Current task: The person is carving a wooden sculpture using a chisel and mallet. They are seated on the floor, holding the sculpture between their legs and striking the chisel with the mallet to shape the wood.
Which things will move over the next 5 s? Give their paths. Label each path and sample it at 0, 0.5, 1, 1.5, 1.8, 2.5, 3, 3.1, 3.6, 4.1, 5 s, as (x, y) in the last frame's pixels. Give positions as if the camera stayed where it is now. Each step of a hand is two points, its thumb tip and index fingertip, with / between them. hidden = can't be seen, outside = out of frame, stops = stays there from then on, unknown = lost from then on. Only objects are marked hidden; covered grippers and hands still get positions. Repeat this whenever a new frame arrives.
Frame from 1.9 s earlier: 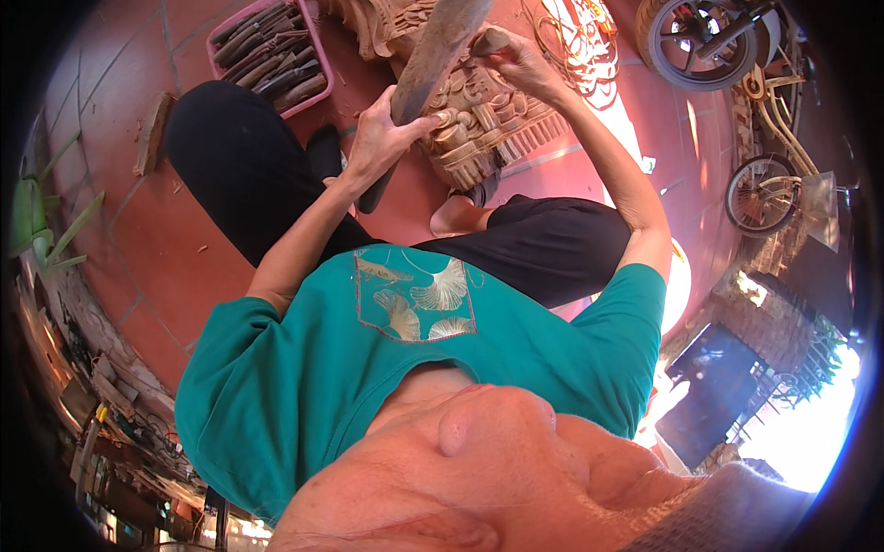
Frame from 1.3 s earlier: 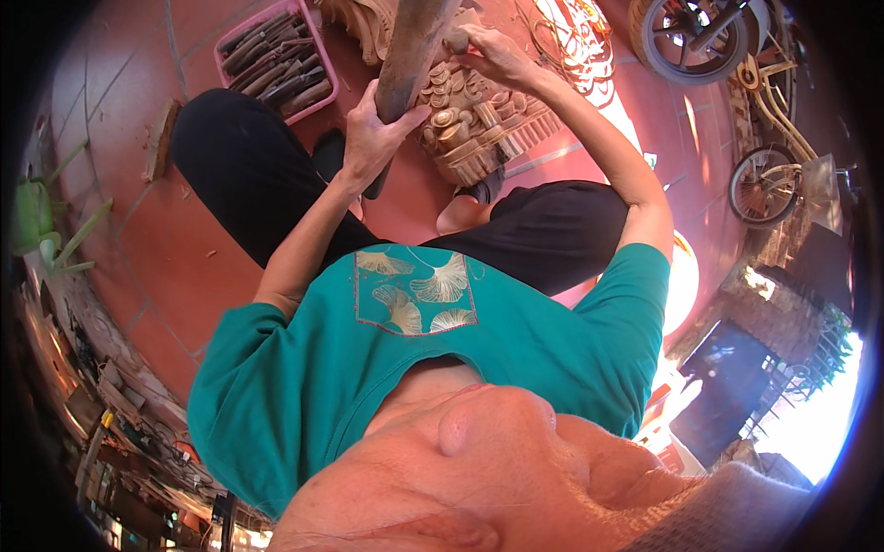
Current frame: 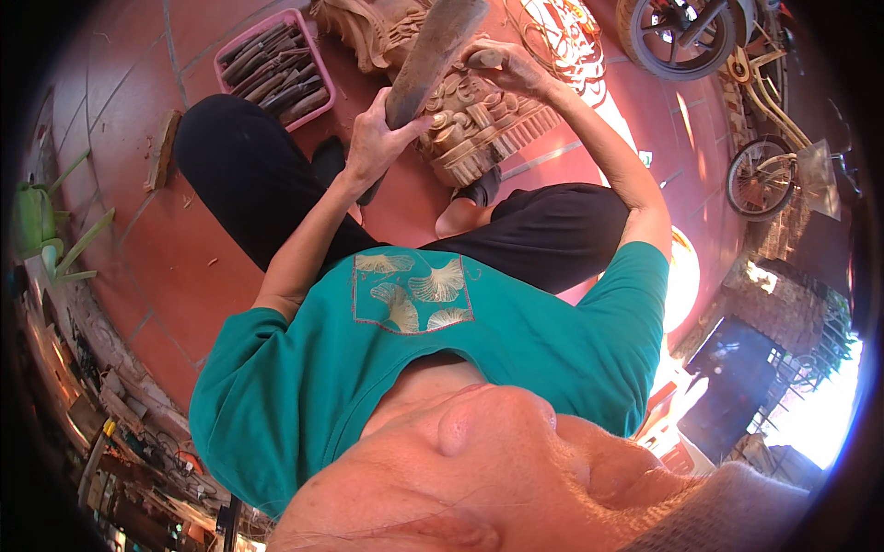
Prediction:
long wooden mallet: (416, 80) (432, 93) (404, 65) outside (468, 8) (502, 29) (480, 3) (482, 1) outside outside (481, 20)
wood-handled carving chisel: (482, 59) (492, 56) (501, 54) (513, 53) (511, 57) (509, 57) (514, 45) (512, 44) (511, 34) (518, 46) (509, 48)
left hand: (430, 118)/(410, 96) (438, 128)/(417, 93) (421, 105)/(402, 80) (479, 31)/outside (479, 42)/outside (489, 62)/(491, 6) (477, 27)/outside (477, 24)/outside (486, 24)/outside (486, 25)/outside (463, 42)/outside
right hand: (470, 74)/(463, 61) (468, 72)/(459, 59) (487, 65)/(484, 59) (501, 61)/(496, 50) (495, 68)/(491, 56) (486, 63)/(483, 55) (502, 46)/(501, 41) (501, 46)/(500, 40) (491, 34)/(493, 37) (501, 42)/(507, 40) (492, 39)/(503, 38)

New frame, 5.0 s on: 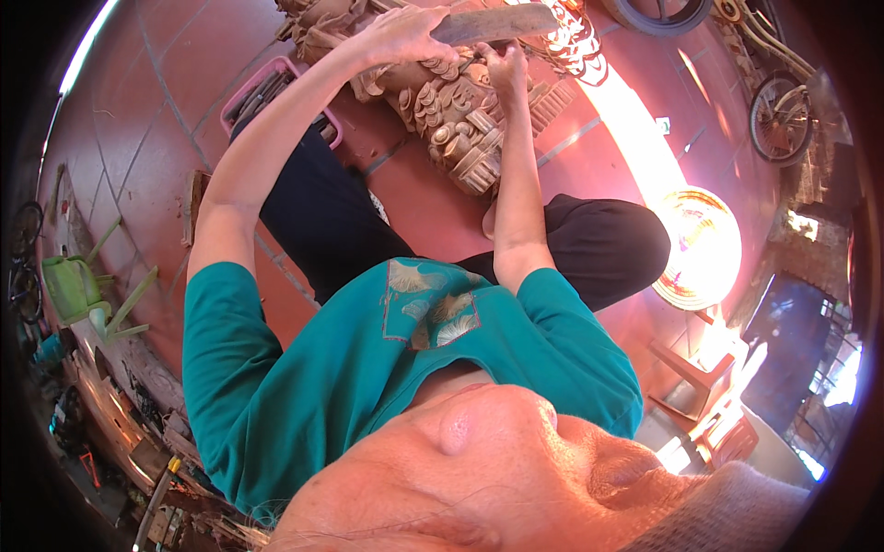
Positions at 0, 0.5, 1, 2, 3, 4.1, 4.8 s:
long wooden mallet: (459, 28) (430, 12) (427, 10) (434, 14) (400, 7) (395, 7) (412, 12)
wood-handled carving chisel: (497, 47) (485, 31) (479, 29) (473, 31) (462, 19) (482, 20) (464, 25)
left hand: (447, 54)/(434, 5) (444, 42)/(416, 16) (444, 29)/outside (448, 41)/(430, 2) (425, 25)/outside (416, 24)/outside (429, 37)/(403, 3)
right hand: (477, 43)/(488, 38) (472, 38)/(482, 36) (464, 39)/(475, 32) (459, 41)/(470, 33) (450, 33)/(459, 25) (474, 21)/(480, 20) (449, 33)/(464, 27)

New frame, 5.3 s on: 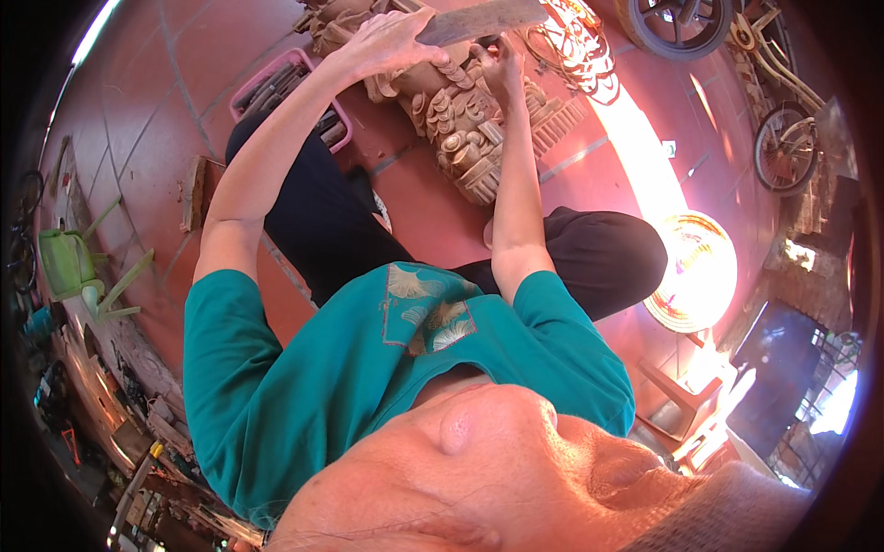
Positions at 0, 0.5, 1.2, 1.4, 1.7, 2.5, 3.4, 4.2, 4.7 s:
long wooden mallet: (447, 26) (426, 14) (432, 18) (439, 18) (452, 25) (425, 13) (430, 0) (423, 12) (421, 15)
wood-handled carving chisel: (486, 43) (499, 45) (486, 36) (482, 36) (481, 42) (484, 34) (458, 23) (493, 37) (485, 33)
left hand: (443, 57)/(424, 19) (433, 41)/(406, 6) (447, 41)/(423, 9) (459, 39)/(430, 7) (453, 56)/(432, 11) (434, 37)/(401, 8) (438, 34)/(413, 13) (429, 41)/(399, 8) (432, 41)/(405, 11)
right hand: (470, 46)/(481, 39) (487, 46)/(493, 43) (468, 42)/(480, 38) (465, 43)/(479, 38) (465, 45)/(477, 39) (466, 43)/(475, 36) (444, 36)/(460, 29) (477, 41)/(483, 37) (467, 36)/(476, 29)

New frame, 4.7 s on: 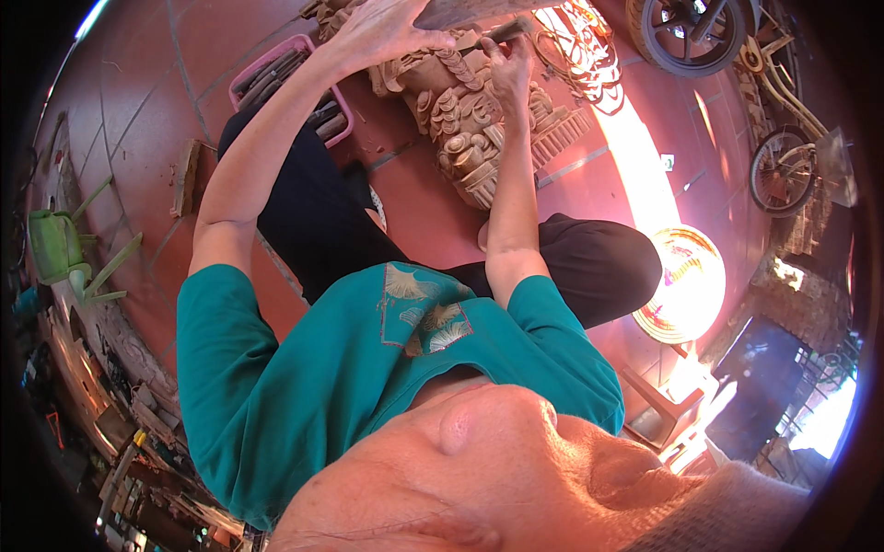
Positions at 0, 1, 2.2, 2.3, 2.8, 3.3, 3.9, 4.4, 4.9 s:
long wooden mallet: (441, 12) (454, 22) (440, 9) (438, 9) (437, 7) (444, 12) (351, 58) (347, 31) (352, 37)
wood-handled carving chisel: (500, 36) (488, 38) (498, 26) (495, 26) (476, 20) (479, 25) (503, 38) (506, 34) (495, 24)
left hand: (449, 40)/(424, 6) (452, 52)/(431, 10) (449, 36)/(418, 11) (446, 34)/(416, 9) (445, 32)/(416, 5) (444, 45)/(416, 11) outside outside outside
right hand: (481, 37)/(491, 31) (467, 33)/(480, 25) (477, 28)/(488, 26) (474, 27)/(485, 25) (454, 22)/(469, 15) (456, 23)/(470, 16) (495, 35)/(508, 34) (495, 29)/(503, 30) (480, 24)/(489, 24)

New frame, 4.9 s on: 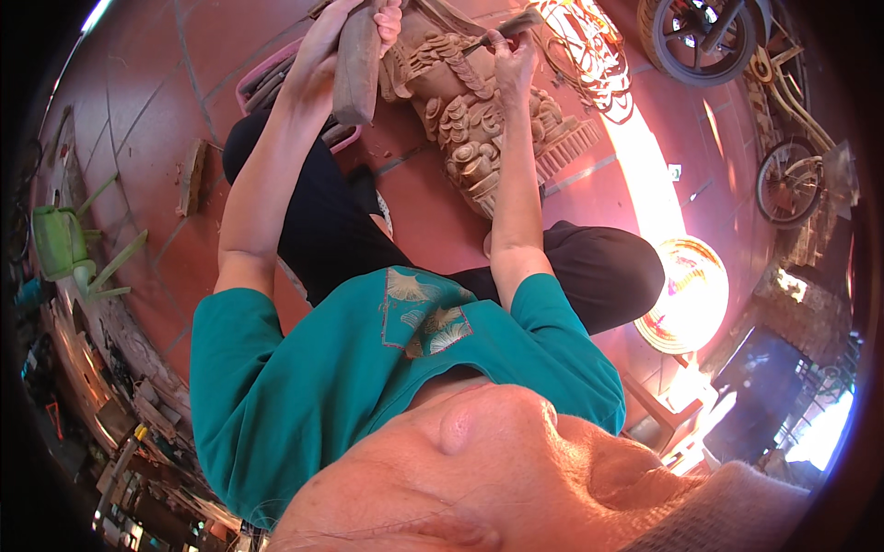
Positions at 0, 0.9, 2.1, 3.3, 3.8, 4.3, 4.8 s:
long wooden mallet: (359, 44) (368, 33) (354, 47) (373, 67) (371, 70) stops
wood-handled carving chisel: (504, 30) (484, 14) (534, 45) (572, 77) (613, 95) (614, 96) (601, 91)
left hand: outside outside/(393, 5) outside/(387, 5) (414, 13)/(429, 27) stops
right hand: (490, 30)/(498, 29) (469, 23)/(490, 18) (528, 41)/(539, 44) (563, 65)/(576, 67) (612, 86)/(636, 89) (613, 86)/(636, 89) (600, 79)/(615, 82)

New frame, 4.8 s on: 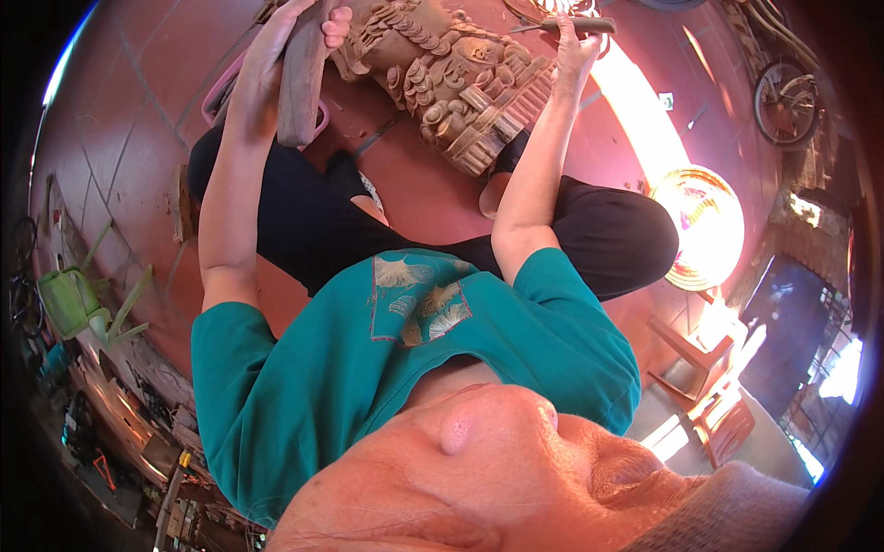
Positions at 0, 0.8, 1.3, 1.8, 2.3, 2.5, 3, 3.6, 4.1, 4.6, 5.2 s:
long wooden mallet: (304, 58) (305, 63) (313, 51) (350, 21) (414, 3) (429, 9) (443, 9) (446, 8) (460, 14) (454, 10) (471, 21)
wood-handled carving chisel: (566, 25) (549, 19) (532, 12) (517, 9) (507, 5) (506, 3) (502, 12) (523, 8) (513, 18) (530, 16) (523, 26)
left hand: outside outside outside (395, 20)/(384, 2) (433, 32)/outside (442, 37)/outside (447, 38)/outside (452, 39)/outside (466, 44)/(446, 6) (464, 44)/(442, 1) (474, 54)/(455, 14)
right hand: (561, 12)/(579, 13) (533, 11)/(554, 5) (517, 10)/(535, 2) (500, 12)/(516, 6) (488, 7)/(508, 3) (485, 6)/(503, 2) (477, 8)/(495, 2) (503, 11)/(519, 7) (491, 10)/(505, 4) (512, 14)/(525, 13) (502, 13)/(515, 7)

